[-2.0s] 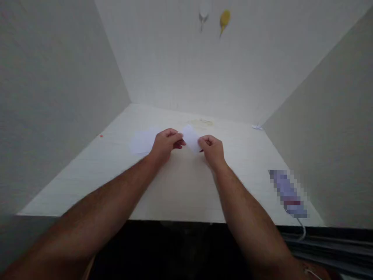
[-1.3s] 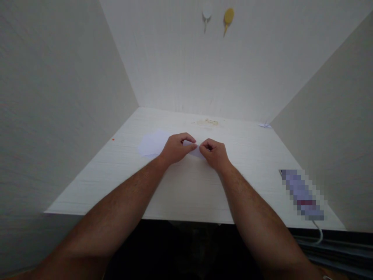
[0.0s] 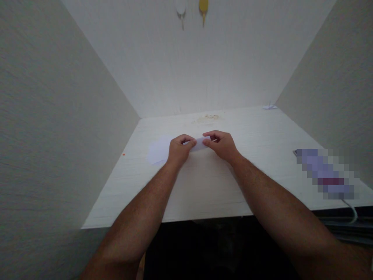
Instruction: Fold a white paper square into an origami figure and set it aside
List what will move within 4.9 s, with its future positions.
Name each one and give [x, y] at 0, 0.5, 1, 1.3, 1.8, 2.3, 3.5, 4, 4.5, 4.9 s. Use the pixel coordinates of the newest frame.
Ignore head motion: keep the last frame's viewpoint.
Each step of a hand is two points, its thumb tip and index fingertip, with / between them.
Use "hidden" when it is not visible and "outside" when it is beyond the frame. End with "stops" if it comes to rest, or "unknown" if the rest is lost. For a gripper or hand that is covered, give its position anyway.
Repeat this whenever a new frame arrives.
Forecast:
small white origami paper: [199, 144] [200, 151] [201, 150] [202, 148] [210, 136] [201, 143] [205, 141] stops
left hand: [196, 141]/[195, 143] [197, 145]/[197, 148] [197, 145]/[196, 148] [195, 144]/[194, 147] [182, 138]/[182, 139] [196, 138]/[193, 142] [203, 143]/[203, 140] [204, 144]/[201, 143] stops
right hand: [203, 141]/[203, 137] [201, 144]/[199, 146] [203, 142]/[203, 145] [206, 140]/[206, 143] [217, 130]/[217, 133] [208, 137]/[208, 139] [206, 139]/[212, 137] [205, 140]/[208, 135] stops

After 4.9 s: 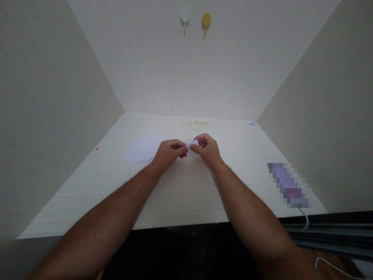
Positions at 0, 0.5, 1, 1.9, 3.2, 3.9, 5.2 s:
left hand: [189, 149]/[187, 149] [189, 149]/[188, 149] [187, 148]/[185, 149] [187, 146]/[187, 144] [188, 146]/[187, 145] [184, 144]/[183, 142] [182, 143]/[179, 140]
right hand: [190, 146]/[195, 141] [190, 146]/[195, 141] [189, 146]/[193, 146] [188, 146]/[193, 147] [193, 142]/[194, 148] [191, 143]/[192, 148] [192, 144]/[190, 152]

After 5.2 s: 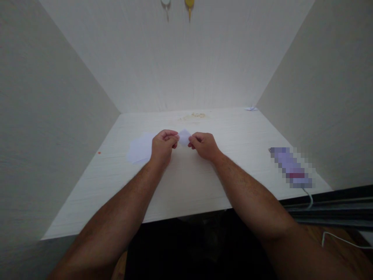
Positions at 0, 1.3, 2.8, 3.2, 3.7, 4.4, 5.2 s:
small white origami paper: [184, 138] [183, 149] [180, 146] [180, 146] [182, 143] [181, 147] [186, 145]
left hand: [179, 137]/[176, 135] [184, 140]/[182, 142] [182, 137]/[182, 140] [178, 135]/[179, 140] [178, 136]/[185, 135] [181, 139]/[182, 136] [183, 141]/[184, 138]
right hand: [189, 138]/[189, 146] [188, 146]/[190, 153] [186, 144]/[190, 149] [187, 143]/[191, 147] [189, 139]/[193, 144] [186, 143]/[188, 144] [189, 139]/[189, 143]

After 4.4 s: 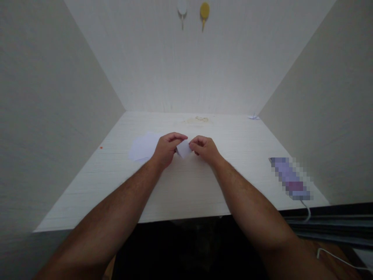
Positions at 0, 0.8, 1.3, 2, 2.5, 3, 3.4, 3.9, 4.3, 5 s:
left hand: [184, 141]/[185, 138] [187, 143]/[187, 140] [186, 145]/[186, 146] stops

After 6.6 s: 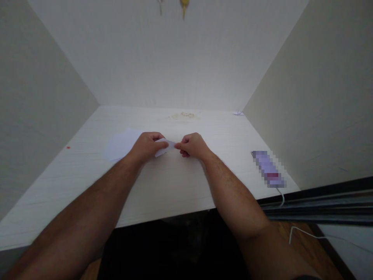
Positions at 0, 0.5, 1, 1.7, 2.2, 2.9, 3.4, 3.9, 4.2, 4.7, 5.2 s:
small white origami paper: [166, 146] [167, 149] [170, 151] [172, 153] [174, 155] [171, 150] [171, 151] [167, 146] [172, 146] [171, 141] [170, 138]
left hand: [169, 145]/[166, 146] [174, 148]/[170, 149] [176, 148]/[172, 151] [176, 148]/[172, 153] [177, 151]/[175, 154] [174, 148]/[171, 151] [172, 150]/[170, 151] [171, 144]/[167, 144] [172, 144]/[169, 142] [170, 139]/[162, 142] [168, 137]/[159, 139]
right hand: [174, 146]/[181, 149] [174, 144]/[176, 145] [175, 144]/[176, 146] [176, 145]/[177, 147] [176, 146]/[178, 148] [175, 145]/[179, 148] [174, 146]/[179, 150] [174, 141]/[189, 147] [178, 140]/[182, 142] [180, 138]/[179, 133] [177, 145]/[172, 133]

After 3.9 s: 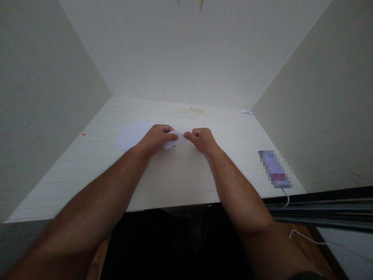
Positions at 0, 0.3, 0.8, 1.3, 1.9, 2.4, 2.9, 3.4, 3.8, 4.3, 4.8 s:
small white origami paper: [175, 139] [180, 140] [179, 134] [178, 132] [185, 134] [187, 137] [186, 139] [185, 140] [186, 140] [185, 140] [181, 142]
left hand: [180, 138]/[175, 137] [181, 137]/[177, 136] [179, 133]/[170, 135] [176, 131]/[168, 131] [178, 129]/[179, 132] [181, 136]/[180, 137] [180, 138]/[179, 139] [180, 138]/[179, 139] [180, 138]/[180, 140] [180, 139]/[178, 141] [177, 136]/[174, 138]
right hand: [183, 134]/[196, 142] [186, 134]/[189, 136] [188, 132]/[188, 127] [185, 139]/[181, 127] [185, 131]/[186, 133] [182, 137]/[186, 136] [183, 137]/[186, 138] [183, 137]/[187, 139] [183, 138]/[187, 139] [183, 139]/[186, 140] [183, 138]/[179, 136]

